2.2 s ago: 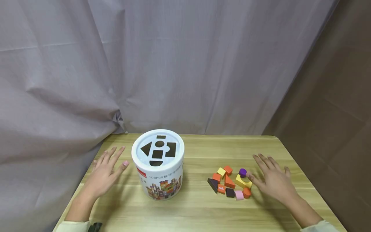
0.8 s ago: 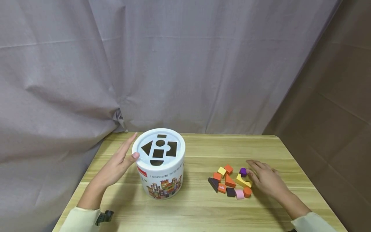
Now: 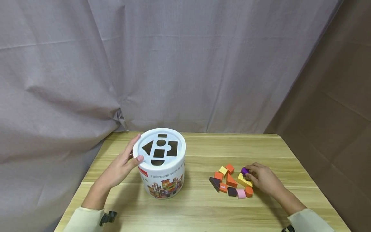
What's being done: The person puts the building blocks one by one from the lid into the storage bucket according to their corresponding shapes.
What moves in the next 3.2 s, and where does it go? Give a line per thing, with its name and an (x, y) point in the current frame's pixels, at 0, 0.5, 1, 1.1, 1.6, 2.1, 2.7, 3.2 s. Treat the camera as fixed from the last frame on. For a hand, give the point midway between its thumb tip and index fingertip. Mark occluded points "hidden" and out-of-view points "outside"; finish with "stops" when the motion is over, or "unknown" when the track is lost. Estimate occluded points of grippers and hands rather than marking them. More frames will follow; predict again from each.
purple cylinder block: (245, 171) (244, 170) (245, 170) (245, 168) (244, 164) (239, 158) (228, 152) (217, 148)
right hand: (251, 171) (249, 172) (249, 169) (250, 168) (248, 164) (244, 157) (234, 152) (223, 147)

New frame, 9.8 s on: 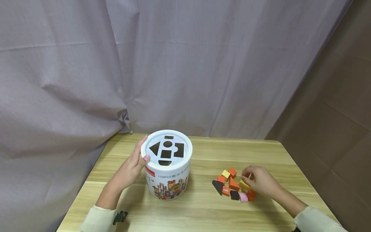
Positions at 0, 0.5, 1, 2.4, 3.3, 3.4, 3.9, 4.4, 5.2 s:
yellow arch block: (245, 186) (245, 184) (247, 182) (249, 172) (238, 158) (235, 156) (226, 155) (218, 153) (203, 149)
right hand: (247, 178) (252, 184) (250, 182) (251, 171) (241, 158) (240, 157) (231, 155) (224, 153) (210, 148)

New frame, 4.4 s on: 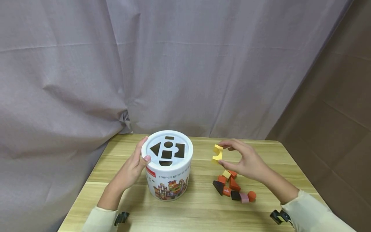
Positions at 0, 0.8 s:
yellow arch block: (219, 153) (203, 150)
right hand: (225, 153) (210, 149)

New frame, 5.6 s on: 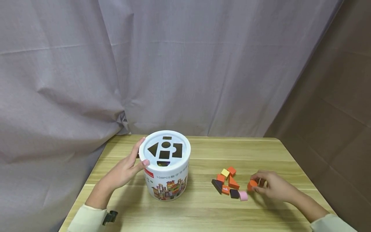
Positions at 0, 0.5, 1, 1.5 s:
orange cylinder block: (252, 186) (246, 176) (236, 166) (221, 156)
right hand: (256, 185) (250, 175) (242, 165) (227, 155)

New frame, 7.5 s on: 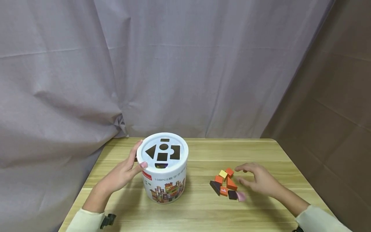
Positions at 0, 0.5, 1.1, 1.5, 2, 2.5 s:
right hand: (241, 175) (244, 187) (243, 196) (243, 197) (243, 197) (245, 194)

